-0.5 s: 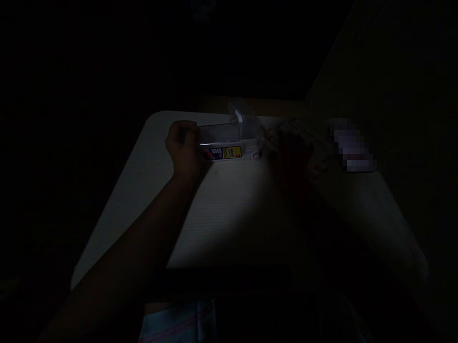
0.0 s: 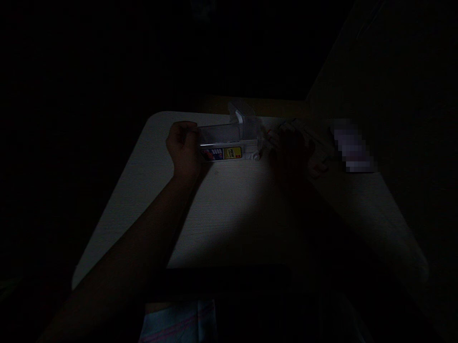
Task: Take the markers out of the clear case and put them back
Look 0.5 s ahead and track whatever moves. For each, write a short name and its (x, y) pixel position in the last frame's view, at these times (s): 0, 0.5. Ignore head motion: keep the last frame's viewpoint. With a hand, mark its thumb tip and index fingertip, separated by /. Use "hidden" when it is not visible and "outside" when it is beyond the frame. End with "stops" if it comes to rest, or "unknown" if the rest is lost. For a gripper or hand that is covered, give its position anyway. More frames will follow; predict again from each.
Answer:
right hand: (273, 148)/(279, 132) (261, 152)/(254, 148)

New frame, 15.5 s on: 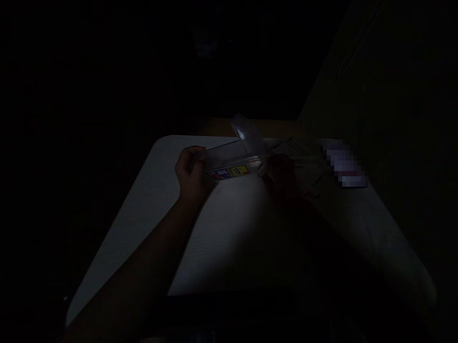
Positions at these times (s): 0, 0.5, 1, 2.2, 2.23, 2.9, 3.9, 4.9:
white marker: hidden hidden hidden (294, 151) (292, 151) (265, 160) (244, 162) (236, 161)
left hand: (204, 158)/(205, 152) (234, 173)/(215, 148) (232, 172)/(210, 149) (224, 171)/(214, 150) stops
right hand: (262, 172)/(258, 167) (274, 163)/(268, 148) (271, 168)/(268, 166) (352, 147)/(353, 141) (349, 147)/(348, 141) (295, 158)/(293, 155) (273, 175)/(265, 159) (310, 165)/(305, 159)

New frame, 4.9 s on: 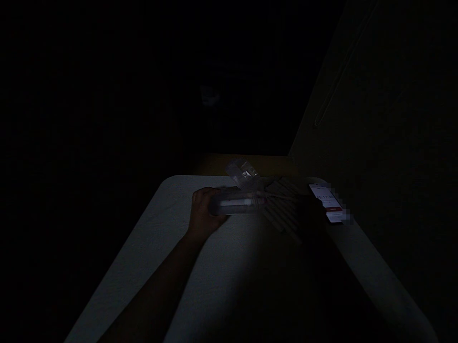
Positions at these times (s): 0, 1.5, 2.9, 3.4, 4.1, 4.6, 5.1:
white marker: (283, 197) (281, 200) (244, 204) (240, 204) stops
right hand: (302, 204)/(297, 198) (313, 199)/(310, 193) (269, 216)/(262, 197) (291, 207)/(287, 204) (287, 205)/(283, 202) (306, 199)/(340, 182) (316, 197)/(346, 187)

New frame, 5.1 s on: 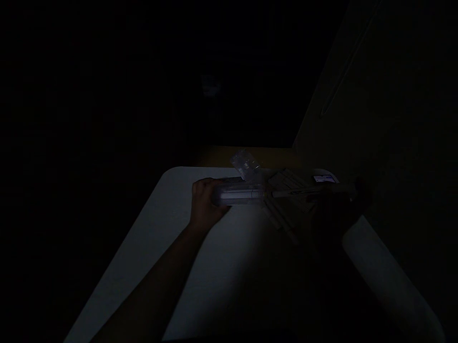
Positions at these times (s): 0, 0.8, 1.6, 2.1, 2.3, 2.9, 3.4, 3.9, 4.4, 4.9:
white marker: (304, 191) (302, 192) (292, 196) (289, 197) (287, 197) (270, 197) (252, 199) (244, 199) stops
right hand: (322, 188)/(356, 177) (316, 191)/(339, 178) (308, 197)/(325, 186) (306, 198)/(322, 186) (305, 198)/(321, 188) (294, 200)/(298, 188) (281, 205)/(276, 192) (275, 212)/(265, 197) (285, 212)/(282, 211) (286, 214)/(284, 212)

